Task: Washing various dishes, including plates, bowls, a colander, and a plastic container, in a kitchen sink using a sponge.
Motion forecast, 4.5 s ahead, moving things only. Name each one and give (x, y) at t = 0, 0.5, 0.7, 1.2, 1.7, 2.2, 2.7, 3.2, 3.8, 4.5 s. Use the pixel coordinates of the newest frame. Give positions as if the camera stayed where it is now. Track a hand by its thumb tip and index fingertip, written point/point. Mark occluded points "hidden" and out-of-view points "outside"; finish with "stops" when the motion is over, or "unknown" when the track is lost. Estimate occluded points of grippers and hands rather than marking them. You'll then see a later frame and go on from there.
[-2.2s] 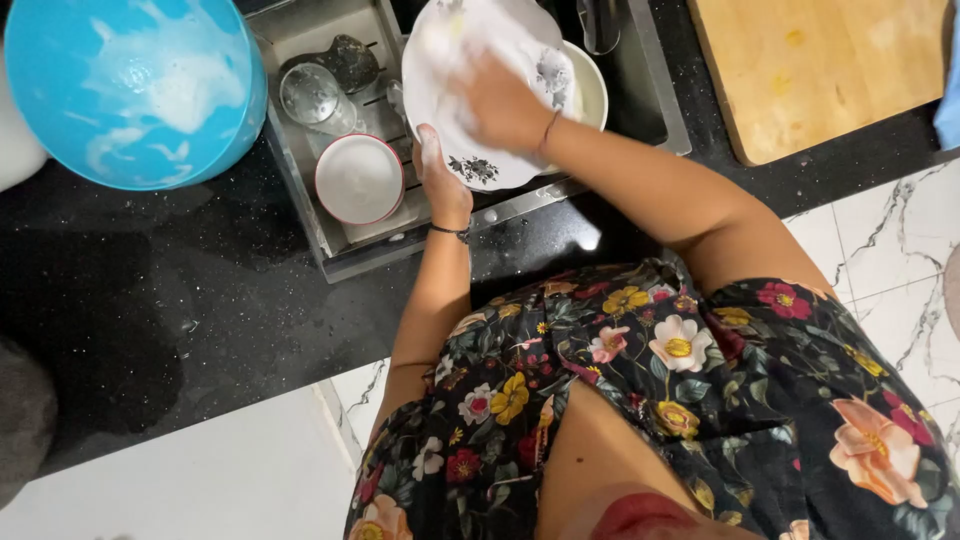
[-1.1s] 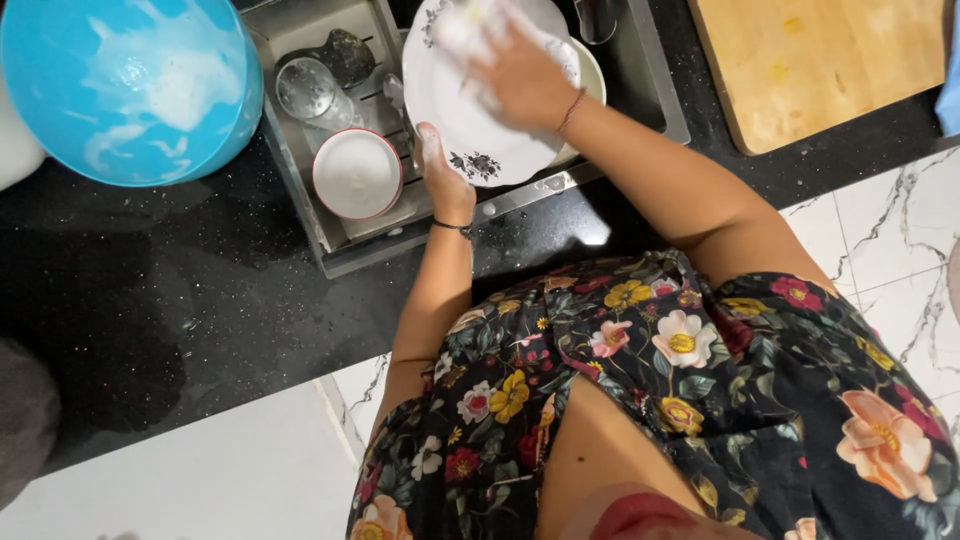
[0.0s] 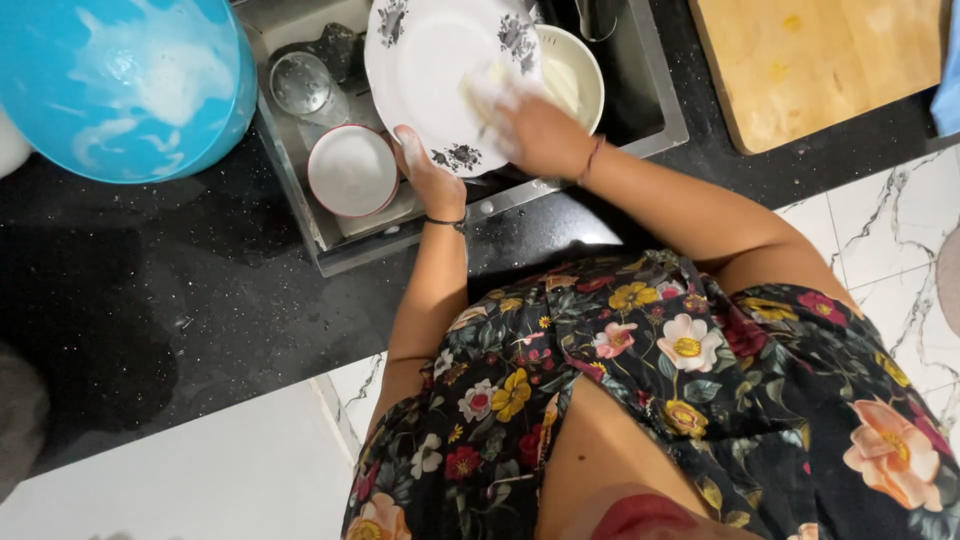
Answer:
white plate with black floral pattern: (454, 75) (474, 82) (475, 82) (475, 81) (469, 79) (460, 75) (452, 77) (465, 77) (460, 77) (477, 76)
soapy yellow sponge: (489, 93) (436, 105) (469, 99) (471, 18) (491, 80) (497, 14) (500, 71) (487, 35) (444, 129) (495, 17)
left hand: (397, 133)/(402, 107) (417, 133)/(418, 112) (405, 128)/(418, 100) (409, 127)/(420, 103) (406, 132)/(415, 105) (404, 129)/(416, 104) (400, 132)/(402, 104) (406, 131)/(412, 105) (398, 135)/(415, 109) (417, 130)/(423, 105)
right hand: (497, 141)/(472, 93) (456, 138)/(424, 98) (486, 130)/(448, 107) (465, 68)/(450, 20) (490, 116)/(480, 86) (489, 67)/(493, 29) (496, 110)/(485, 70) (494, 82)/(491, 50) (456, 170)/(431, 132) (480, 93)/(478, 46)

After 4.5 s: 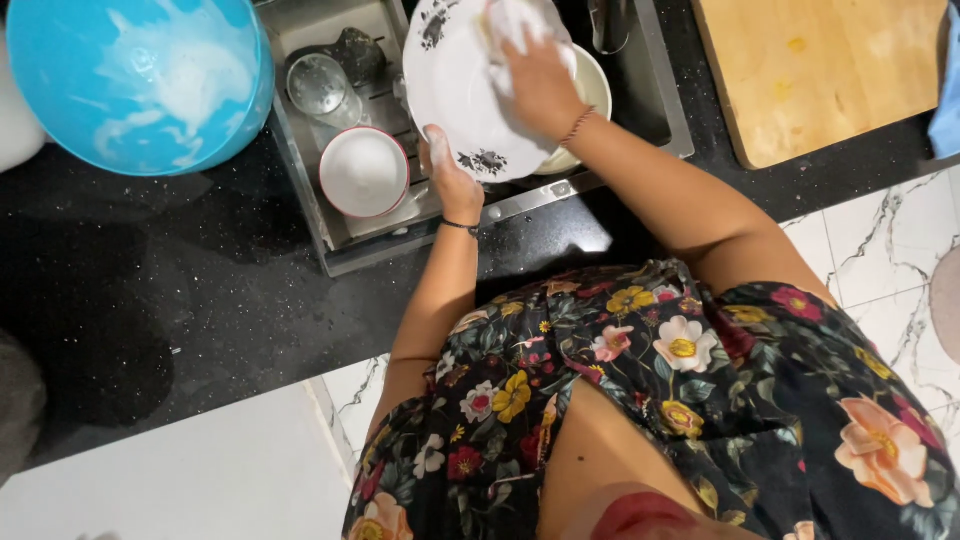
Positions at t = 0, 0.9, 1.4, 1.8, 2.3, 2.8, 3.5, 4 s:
white plate with black floral pattern: (489, 81) (480, 84) (466, 80) (467, 81) (487, 86) (489, 83) (504, 87) (488, 84)
soapy yellow sponge: (509, 24) (496, 72) (505, 108) (519, 55) (479, 18) (447, 113) (448, 83) (466, 131)
left hand: (427, 132)/(434, 108) (420, 132)/(429, 108) (409, 134)/(419, 113) (416, 133)/(424, 110) (421, 134)/(432, 107) (430, 134)/(438, 111) (448, 133)/(450, 113) (431, 136)/(444, 114)
right hand: (491, 98)/(491, 52) (498, 123)/(485, 91) (508, 158)/(496, 131) (513, 104)/(521, 77) (481, 56)/(482, 27) (469, 157)/(446, 112) (465, 131)/(440, 91) (473, 163)/(466, 129)

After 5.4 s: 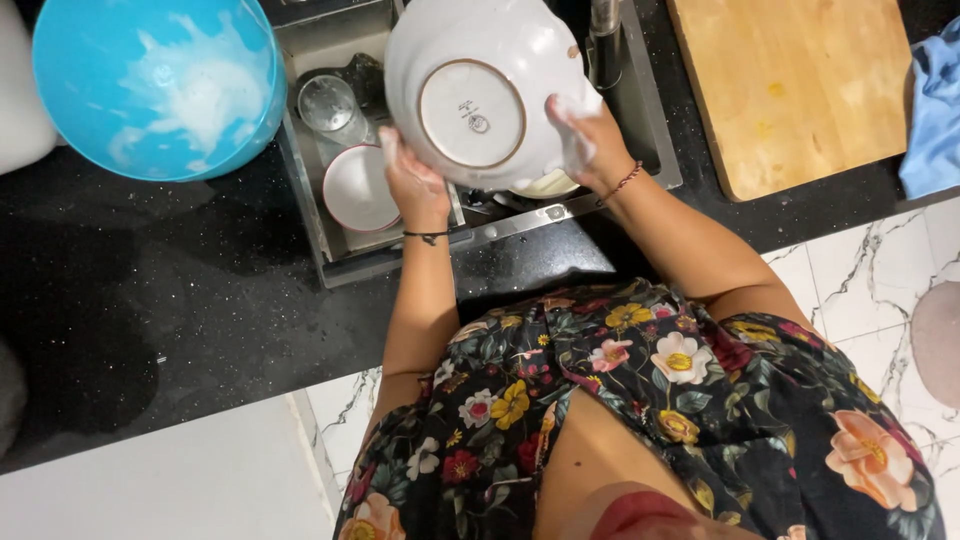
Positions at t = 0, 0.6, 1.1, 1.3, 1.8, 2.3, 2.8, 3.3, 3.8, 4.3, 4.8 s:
white plate with black floral pattern: (483, 90) (440, 91) (480, 104) (480, 103) (483, 107) (485, 109) (486, 111) (481, 111) (456, 93) (467, 102) (458, 102)
soapy yellow sponge: (579, 108) (542, 117) (478, 86) (460, 88) (480, 56) (491, 37) (475, 52) (445, 114) (530, 110) (500, 36) (512, 84)
left hand: (384, 130)/(408, 111) (376, 138)/(394, 118) (434, 141)/(452, 146) (435, 137)/(452, 159) (438, 142)/(456, 159) (439, 136)/(460, 151) (441, 138)/(460, 136) (418, 138)/(435, 118) (381, 148)/(402, 118) (411, 148)/(435, 139) (396, 145)/(416, 124)
right hand: (562, 113)/(548, 118) (550, 90)/(544, 92) (472, 106)/(478, 81) (482, 133)/(459, 106) (479, 93)/(474, 71) (480, 41)/(490, 24) (474, 66)/(475, 37) (465, 152)/(452, 127) (516, 137)/(508, 106) (497, 40)/(501, 18) (506, 127)/(494, 107)

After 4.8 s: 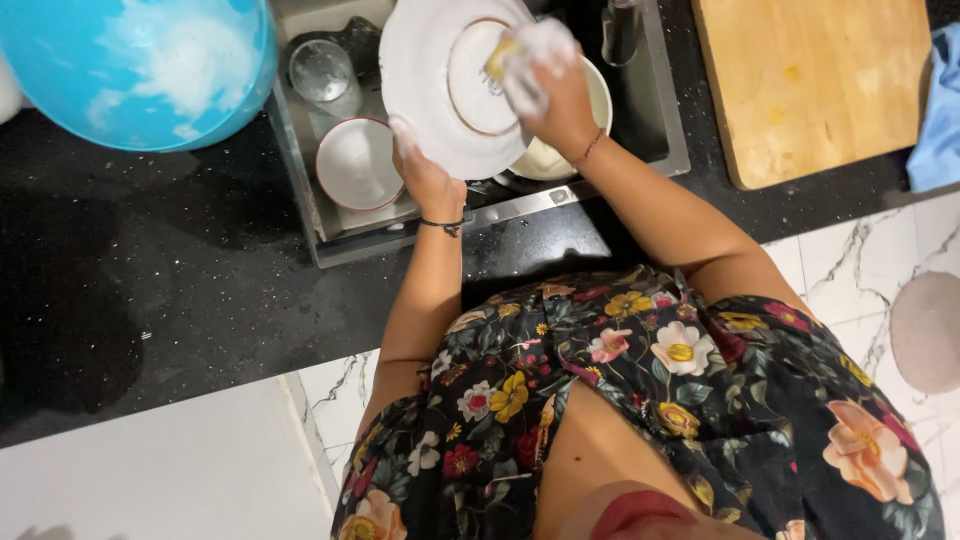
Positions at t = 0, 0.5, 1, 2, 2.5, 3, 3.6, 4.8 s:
white plate with black floral pattern: (459, 79) (477, 90) (479, 91) (498, 98) (481, 97) (483, 99) (465, 81) (488, 94)
soapy yellow sponge: (516, 62) (505, 63) (493, 68) (448, 98) (528, 41) (452, 84) (544, 71) (457, 76)
left hand: (393, 124)/(414, 102) (409, 127)/(427, 103) (409, 129)/(426, 106) (437, 128)/(456, 124) (421, 131)/(446, 116) (422, 128)/(442, 109) (390, 131)/(411, 102) (426, 126)/(447, 111)
right hand: (508, 108)/(496, 85) (499, 78)/(508, 49) (497, 97)/(500, 58) (475, 60)/(477, 32) (524, 28)/(524, 18) (457, 118)/(456, 73) (530, 109)/(532, 55) (456, 100)/(439, 66)

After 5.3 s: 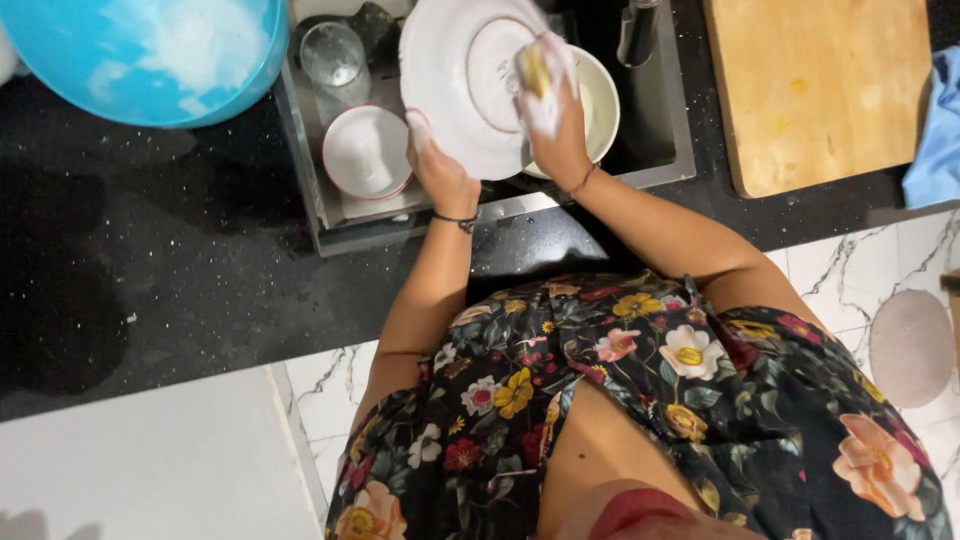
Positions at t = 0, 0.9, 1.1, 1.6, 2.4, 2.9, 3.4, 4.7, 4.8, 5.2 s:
white plate with black floral pattern: (477, 81) (476, 78) (494, 90) (458, 72) (432, 113) (325, 188) (277, 206) (335, 203) stops
soapy yellow sponge: (537, 72) (478, 108) (481, 51) (489, 106) (564, 74) (582, 76) (577, 81) (633, 85) (635, 86) (639, 108)
left hand: (409, 115)/(432, 97) (407, 116)/(424, 97) (424, 113)/(440, 99) (402, 105)/(421, 82) (439, 152)/(421, 148) (371, 233)/(377, 228) (337, 242)/(338, 241) (573, 131)/(581, 123) (568, 122)/(573, 122) (560, 124)/(557, 128)
right hand: (517, 95)/(532, 49) (478, 117)/(472, 73) (479, 81)/(472, 41) (492, 125)/(486, 90) (563, 83)/(549, 59) (575, 80)/(565, 57) (573, 83)/(566, 58) (626, 85)/(634, 79) (628, 92)/(637, 79) (639, 120)/(634, 101)

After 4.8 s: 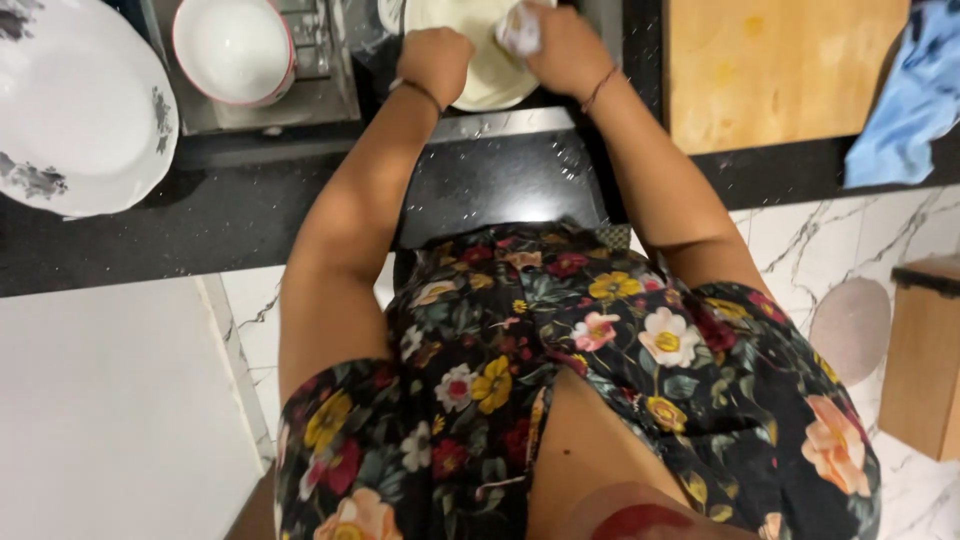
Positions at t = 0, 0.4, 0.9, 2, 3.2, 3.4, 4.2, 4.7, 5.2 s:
soapy yellow sponge: (518, 31) (516, 58) (504, 71) (514, 12) (422, 63) (424, 3) (418, 75) (451, 42) (428, 50)
clear plastic container: (483, 60) (483, 60) (483, 49) (458, 14) outside (430, 6) outside (421, 16) outside
left hand: (452, 59)/(459, 59) (452, 59)/(451, 63) (452, 62)/(447, 57) (450, 28)/outside (348, 18)/outside (369, 21)/outside (354, 17)/outside (354, 17)/outside (439, 83)/outside
right hand: (508, 37)/(521, 23) (515, 72)/(513, 49) (500, 90)/(499, 65) outside (434, 57)/(420, 39) (426, 25)/outside (437, 91)/(406, 59) (466, 80)/(438, 60) (422, 78)/(402, 36)

